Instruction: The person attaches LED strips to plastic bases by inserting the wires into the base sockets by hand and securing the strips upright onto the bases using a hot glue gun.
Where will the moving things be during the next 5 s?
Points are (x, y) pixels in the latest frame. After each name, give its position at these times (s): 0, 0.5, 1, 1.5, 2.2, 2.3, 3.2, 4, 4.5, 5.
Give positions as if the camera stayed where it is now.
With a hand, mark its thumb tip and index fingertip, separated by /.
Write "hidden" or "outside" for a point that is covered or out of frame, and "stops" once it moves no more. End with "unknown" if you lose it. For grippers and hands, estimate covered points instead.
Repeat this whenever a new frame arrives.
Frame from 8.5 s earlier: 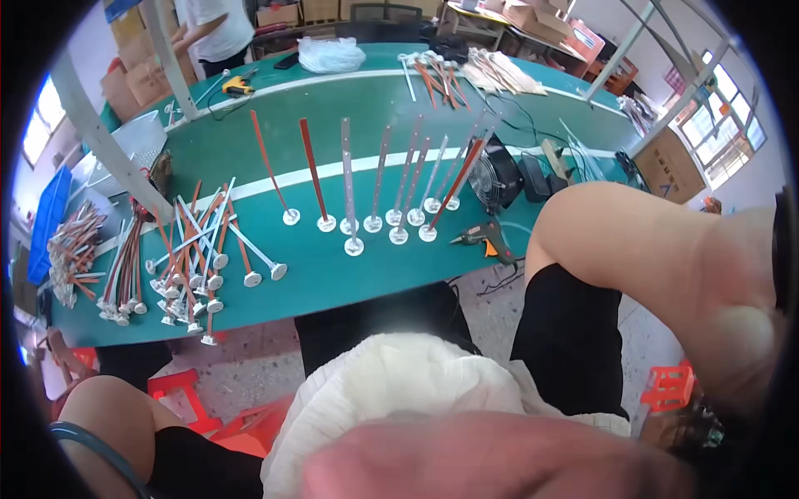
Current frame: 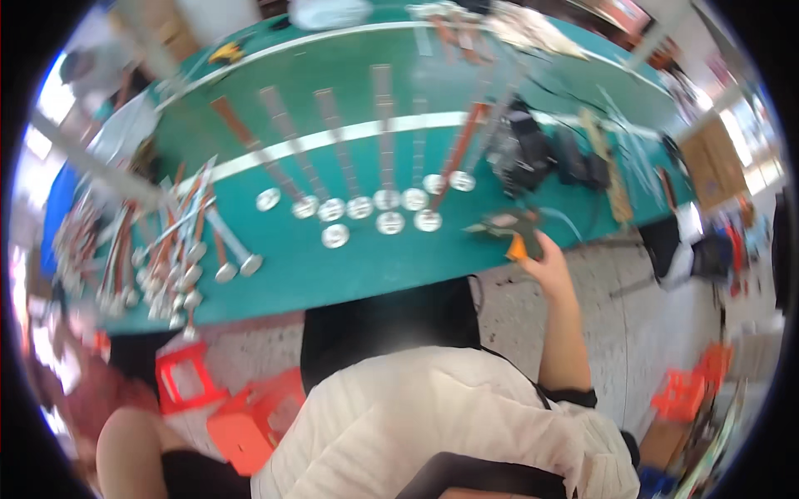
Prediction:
dark green hot glue gun: (514, 228) (452, 246) (456, 245) (441, 257) (360, 280) (356, 280) (349, 282) stops
LED strip with round white base: (227, 236) (227, 236) (233, 240) (243, 254) (293, 243) (289, 236) (268, 252) (251, 249) (258, 254) (267, 250)
right hand: (517, 261)/(521, 234) (453, 278)/(438, 253) (452, 276)/(445, 250) (437, 290)/(429, 259) (362, 302)/(359, 293) (360, 303)/(357, 285) stops

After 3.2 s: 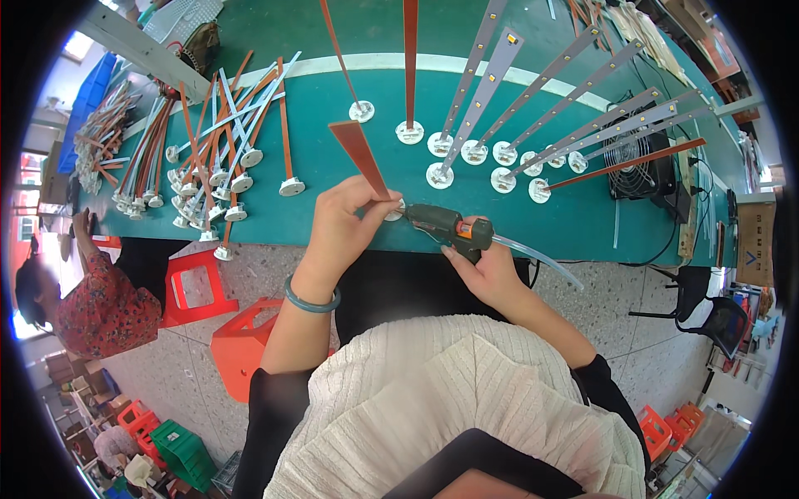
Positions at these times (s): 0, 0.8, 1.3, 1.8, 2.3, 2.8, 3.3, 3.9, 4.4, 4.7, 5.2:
dark green hot glue gun: (449, 227) (453, 222) (455, 220) (453, 221) (454, 224) (453, 226) (448, 234) (495, 218) (494, 219) (498, 221) (492, 227)
LED strip with round white base: (368, 166) (350, 158) (364, 166) (379, 164) (365, 163) (362, 158) (377, 161) (389, 73) (402, 82) stops
LED strip with round white base: (285, 127) (285, 127) (285, 127) (285, 127) (285, 127) (285, 127) (285, 127) (285, 127) (285, 127) (285, 127) (287, 182)
left hand: (393, 202)/(397, 195) (386, 199)/(391, 195) (388, 200)/(400, 187) (390, 203)/(402, 190) (388, 203)/(399, 194) (389, 202)/(398, 194) (390, 201)/(398, 190) (402, 147)/(402, 141) (389, 171)/(388, 145) (270, 151)/(261, 179) (310, 183)/(309, 176)
right hand: (450, 250)/(456, 231) (453, 248)/(458, 232) (453, 248)/(453, 235) (452, 248)/(459, 234) (451, 249)/(458, 231) (452, 253)/(459, 231) (457, 255)/(463, 233) (486, 251)/(480, 239) (484, 251)/(480, 243) (489, 254)/(481, 234) (485, 258)/(478, 234)

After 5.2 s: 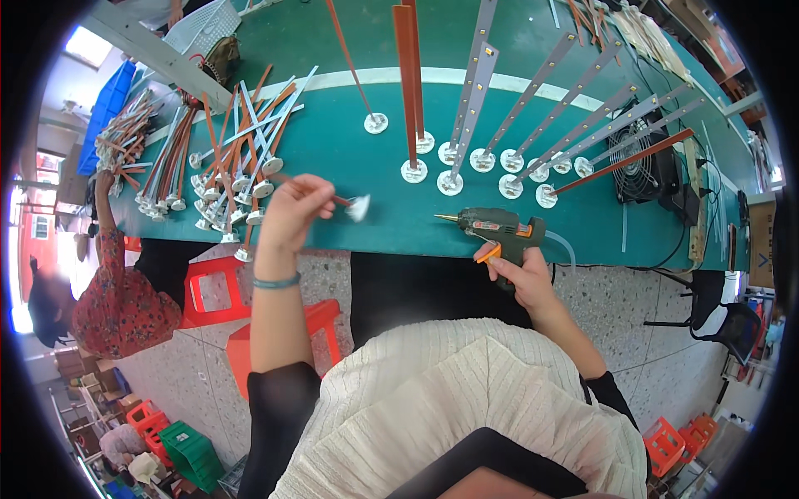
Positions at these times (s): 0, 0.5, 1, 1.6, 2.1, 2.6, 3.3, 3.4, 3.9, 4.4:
dark green hot glue gun: (499, 231) (460, 225) (447, 224) (448, 225) (460, 216) (448, 215) (450, 214) (449, 213) (445, 224) (488, 219)
LED strip with round white base: (306, 188) (364, 151) (371, 160) (366, 155) (330, 215) (332, 163) (332, 160) (332, 161) (352, 172) (348, 79)
left hand: (327, 189)/(326, 184) (387, 200)/(386, 196) (389, 198)/(389, 195) (387, 199)/(388, 195) (379, 201)/(386, 195) (378, 198)/(385, 191) (375, 198)/(385, 191) (374, 198)/(385, 191) (378, 199)/(388, 192) (371, 136)/(372, 121)
right hand: (493, 261)/(487, 238) (460, 252)/(457, 235) (446, 248)/(452, 232) (448, 248)/(455, 233) (456, 246)/(455, 229) (447, 243)/(447, 230) (445, 241)/(452, 226) (447, 240)/(453, 227) (451, 246)/(458, 222) (480, 252)/(474, 227)

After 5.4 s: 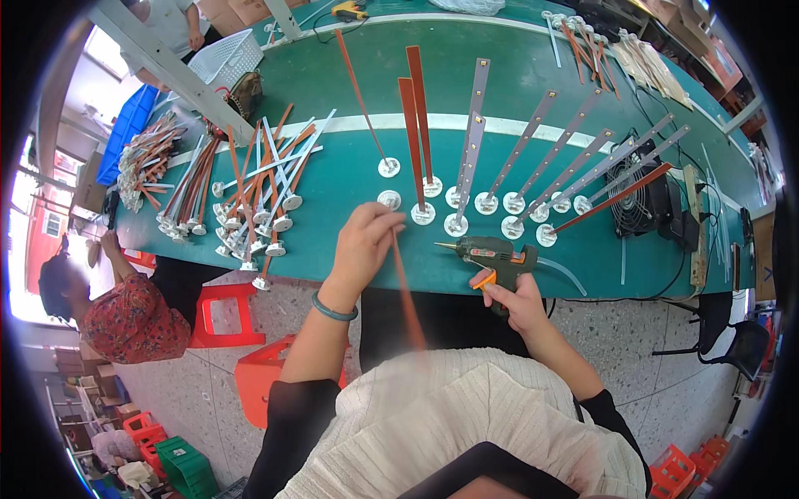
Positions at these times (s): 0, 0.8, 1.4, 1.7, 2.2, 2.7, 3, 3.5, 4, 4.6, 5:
LED strip with round white base: (404, 281) (359, 133) (364, 121) (373, 120) (368, 122) (370, 120) (370, 120) (375, 120) (370, 120) (338, 134) (338, 143)
left hand: (395, 227)/(402, 216) (389, 181)/(390, 169) (393, 173)/(392, 163) (389, 183)/(383, 172) (369, 187)/(369, 188) (351, 237)/(342, 233) (380, 190)/(375, 179) (380, 185)/(378, 186) (385, 181)/(383, 180) (354, 213)/(354, 208) (345, 221)/(344, 217)

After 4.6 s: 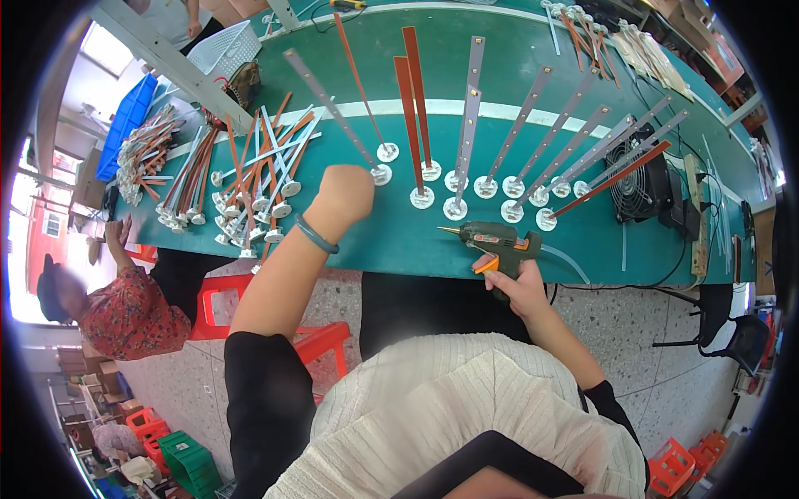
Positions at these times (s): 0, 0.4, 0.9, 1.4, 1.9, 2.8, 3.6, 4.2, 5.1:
dark green hot glue gun: (505, 242) (505, 243) (600, 249) (593, 248) stops
LED strip with round white base: (338, 117) (338, 127) (334, 127) (369, 132) (362, 108) (377, 112) (369, 114) (374, 114) (371, 107)
left hand: (354, 197)/(354, 192) (345, 205)/(345, 202) (351, 204)/(349, 202) (358, 211)/(357, 208) (309, 270)/(316, 271) (302, 212)/(298, 197) (155, 275)/(159, 280) (375, 194)/(351, 148) (159, 259)/(173, 267)

